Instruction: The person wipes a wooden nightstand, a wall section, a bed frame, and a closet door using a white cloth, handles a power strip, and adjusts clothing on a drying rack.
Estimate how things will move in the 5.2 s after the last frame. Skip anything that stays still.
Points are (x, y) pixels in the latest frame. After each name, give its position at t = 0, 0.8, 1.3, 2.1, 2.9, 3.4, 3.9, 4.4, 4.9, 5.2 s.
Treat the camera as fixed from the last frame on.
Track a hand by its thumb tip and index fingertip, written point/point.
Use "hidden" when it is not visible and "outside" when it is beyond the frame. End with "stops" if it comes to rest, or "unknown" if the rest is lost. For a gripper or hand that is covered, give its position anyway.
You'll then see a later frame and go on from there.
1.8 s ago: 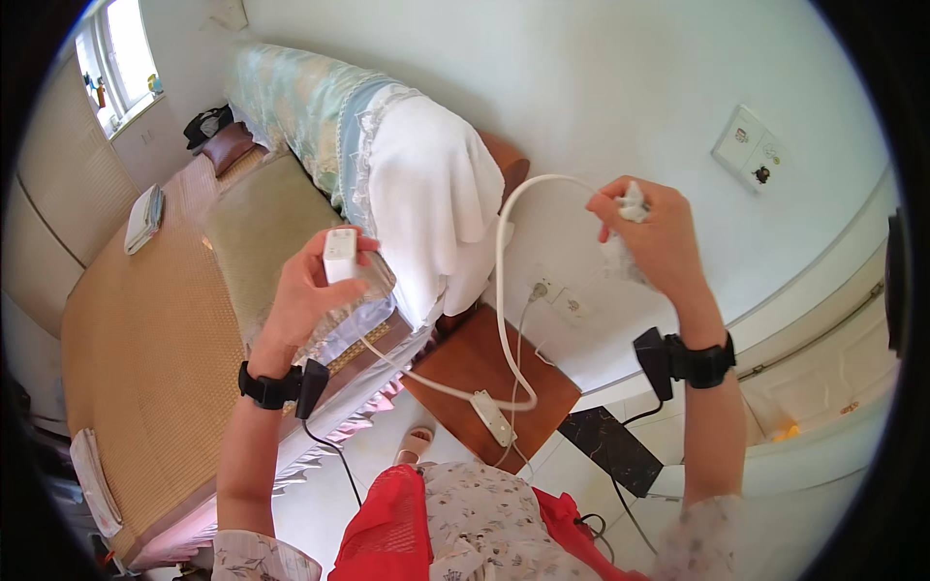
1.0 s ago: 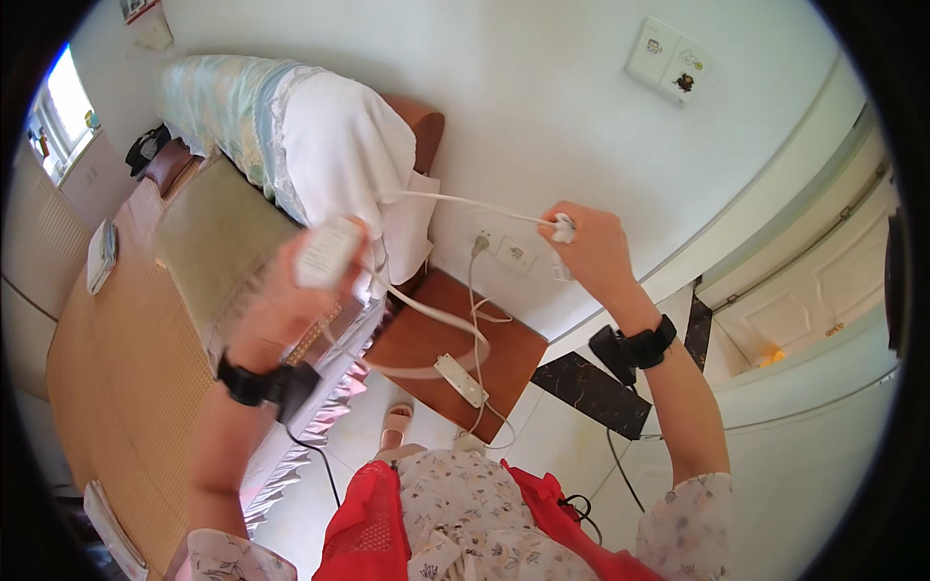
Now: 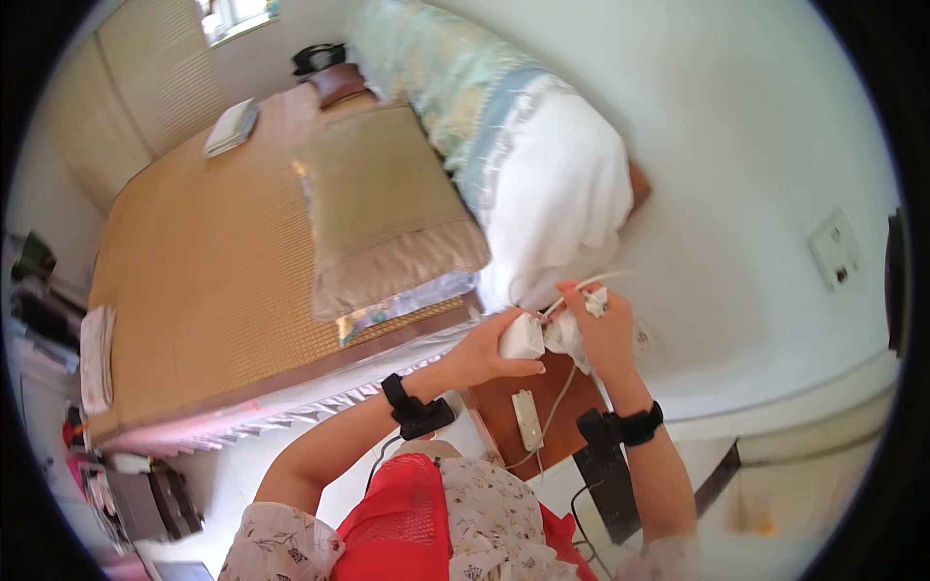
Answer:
white charger with cable: (523, 337) (289, 285) (286, 309) stops
crumpled white cloth: (571, 328) (383, 320) (462, 388) (486, 349) (538, 415) (562, 384) (564, 347) (554, 385) (522, 319) (487, 367)
white power strip with cord: (527, 420) (527, 420) (527, 420) (527, 420) (554, 429) (557, 429) (557, 428) (572, 435) (544, 388) (543, 385)
left hand: (526, 374)/(527, 326) (293, 299)/(267, 284) (413, 381)/(419, 380) (467, 356)/(473, 347) (519, 410)/(531, 408) (548, 382)/(554, 379) (548, 340)/(553, 338) (538, 379)/(546, 380) (499, 315)/(515, 312) (464, 361)/(482, 358)
right hand: (550, 305)/(547, 300) (363, 321)/(374, 314) (458, 386)/(475, 376) (519, 434)/(532, 419) (528, 444)/(550, 439) (534, 446)/(556, 439) (536, 447)/(560, 440) (552, 455)/(575, 446) (526, 410)/(548, 399) (523, 410)/(547, 400)

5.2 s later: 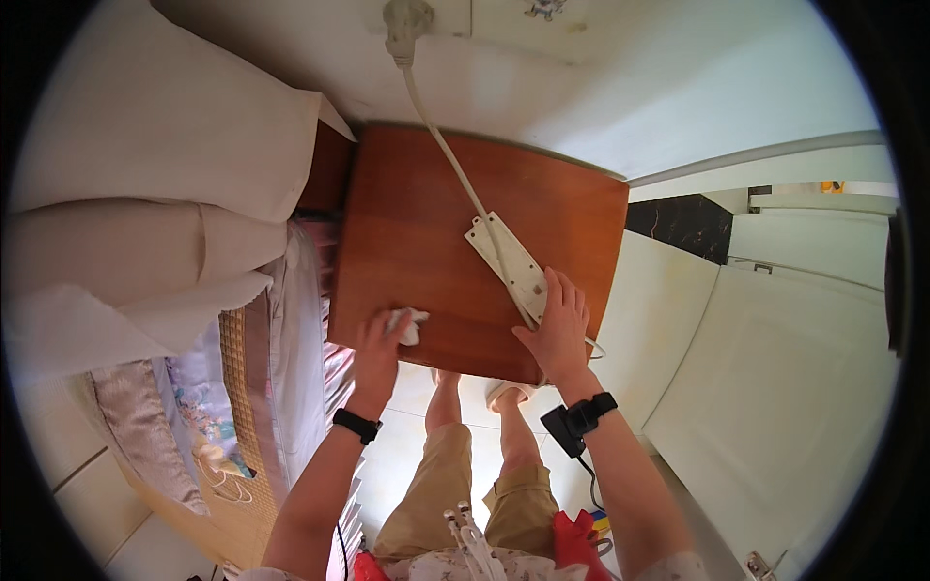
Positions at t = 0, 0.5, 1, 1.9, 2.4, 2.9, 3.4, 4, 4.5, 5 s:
crumpled white cloth: (408, 325) (420, 299) (420, 299) (376, 225) (592, 214) (530, 370) (412, 277) stops
white power strip with cord: (510, 267) (533, 296) (524, 287) (528, 288) (638, 372) (679, 393) (764, 409) hidden hidden hidden
left hand: (376, 344)/(391, 314) (408, 50)/(367, 70) (404, 125)/(374, 141) (370, 248)/(373, 219) (580, 226)/(604, 215) (520, 394)/(533, 389) (674, 435)/(688, 389) unknown
right hand: (518, 329)/(539, 281) (560, 373)/(572, 337) (539, 372)/(542, 347) (533, 345)/(556, 308) (611, 421)/(632, 401) (646, 442)/(665, 424) (708, 468)/(729, 445) (703, 518)/(725, 501) (734, 563)/(742, 548) unknown

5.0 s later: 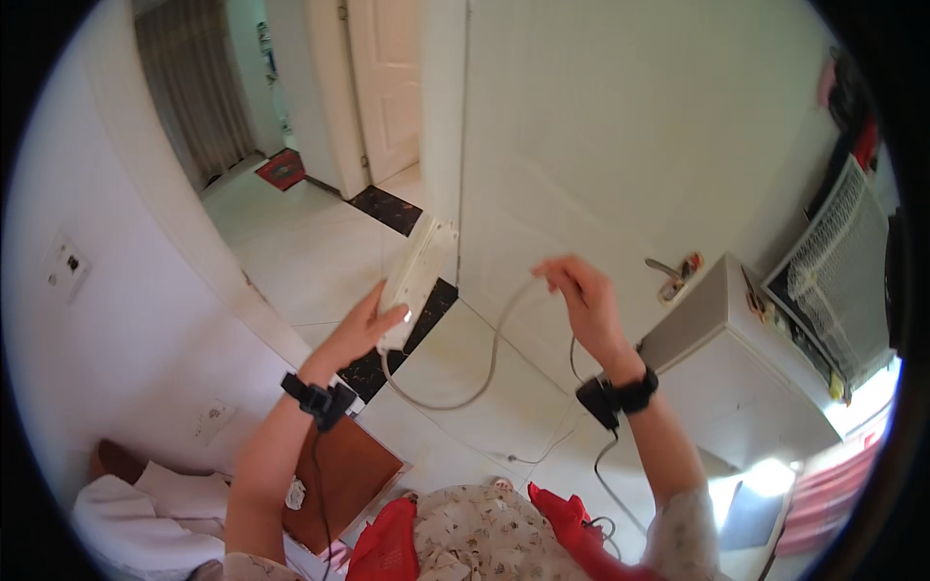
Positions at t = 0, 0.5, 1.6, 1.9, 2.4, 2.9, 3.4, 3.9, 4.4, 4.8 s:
white power strip with cord: (416, 282) (483, 353) (468, 392) (471, 398) (452, 369) (411, 314) (316, 238) (455, 345) (462, 366) (448, 364)
left hand: (397, 309)/(394, 283) (453, 398)/(453, 360) (459, 404)/(453, 376) (469, 461)/(437, 388) (448, 413)/(440, 395) (413, 340)/(433, 333) (331, 267)/(314, 262) (440, 376)/(433, 360) (429, 373)/(439, 388) (449, 405)/(445, 386)
right hand: (542, 277)/(528, 277) (499, 287)/(483, 302) (465, 355)/(477, 350) (458, 362)/(473, 356) (473, 351)/(460, 333) (460, 393)/(455, 397) (496, 409)/(488, 399) (471, 290)/(460, 280) (477, 311)/(472, 308) (481, 344)/(467, 341)

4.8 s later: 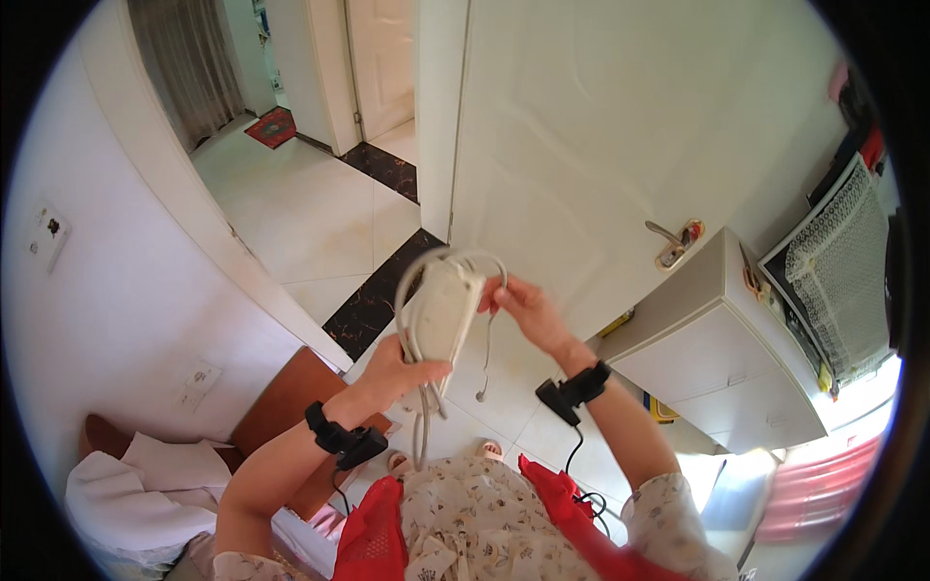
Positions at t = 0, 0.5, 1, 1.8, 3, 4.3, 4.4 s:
white power strip with cord: (440, 328) (359, 221) (438, 321) (435, 353) (433, 373) (421, 353) (418, 354)
left hand: (439, 375)/(436, 353) (362, 224)/(365, 217) (427, 351)/(416, 325) (415, 366)/(423, 350) (403, 386)/(402, 353) (443, 409)/(420, 367) (439, 408)/(417, 368)
right hand: (476, 307)/(462, 304) (455, 362)/(437, 340) (460, 298)/(459, 285) (456, 302)/(445, 305) (465, 396)/(448, 349) (439, 375)/(436, 350) (444, 367)/(441, 351)

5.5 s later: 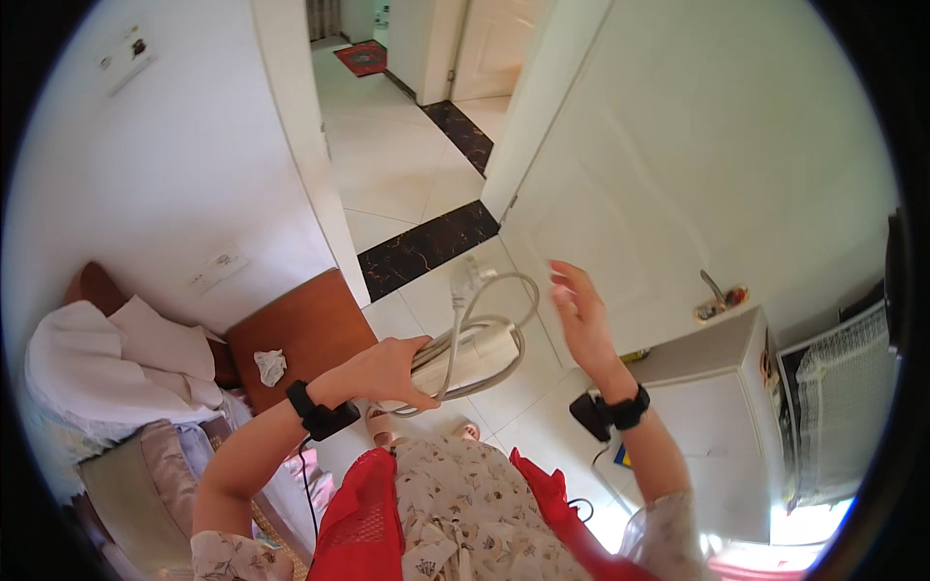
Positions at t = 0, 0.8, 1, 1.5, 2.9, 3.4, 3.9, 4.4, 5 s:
crumpled white cloth: (269, 366) (269, 366) (269, 366) (269, 366) (277, 355) (263, 319) (284, 306) (251, 378) (269, 415)
white power strip with cord: (458, 362) (412, 367) (360, 374) (325, 374) (402, 350) (387, 349) (373, 328) (297, 327) (282, 332)
left hand: (421, 413)/(420, 365) (412, 383)/(391, 354) (364, 372)/(348, 357) (319, 370)/(318, 356) (274, 370)/(259, 359) (278, 322)/(262, 313) (302, 321)/(297, 304) (254, 395)/(246, 375) (275, 436)/(265, 417)
right hand: (516, 315)/(521, 290) (394, 403)/(405, 356) (363, 422)/(356, 363) (316, 397)/(317, 379) (388, 366)/(399, 354) (373, 369)/(380, 353) (363, 347)/(367, 334) (300, 339)/(288, 318) (327, 386)/(313, 376)

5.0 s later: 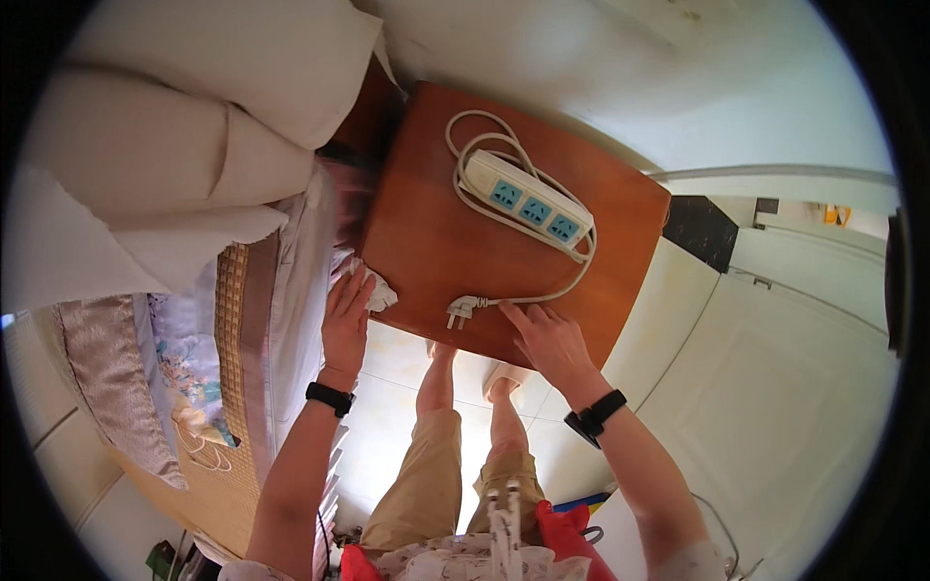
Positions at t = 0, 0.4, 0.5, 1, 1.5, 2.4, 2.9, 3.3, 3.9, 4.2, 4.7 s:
crumpled white cloth: (372, 289) (381, 291) (427, 308) (588, 280) (631, 215) (564, 364) (587, 371) (411, 311) (379, 291) (389, 188) (487, 116)
white power strip with cord: (529, 200) (529, 200) (529, 200) (529, 200) (529, 200) (529, 200) (529, 200) (529, 200) (532, 202) (511, 219) (510, 258)
left hand: (350, 315)/(361, 281) (384, 320)/(382, 286) (431, 335)/(428, 302) (570, 311)/(598, 296) (620, 229)/(631, 218) (530, 376)/(555, 367) (552, 388)/(570, 382) (409, 348)/(404, 339) (359, 319)/(350, 310) (368, 213)/(361, 199) (444, 124)/(457, 114)
right hand: (507, 336)/(504, 308) (470, 300)/(482, 272) (490, 339)/(498, 309) (585, 397)/(586, 380) (597, 400)/(599, 387) (591, 413)/(592, 402) (577, 417)/(577, 404) (560, 391)/(557, 378) (552, 251)/(560, 200) (540, 275)/(531, 220) (551, 296)/(520, 250)

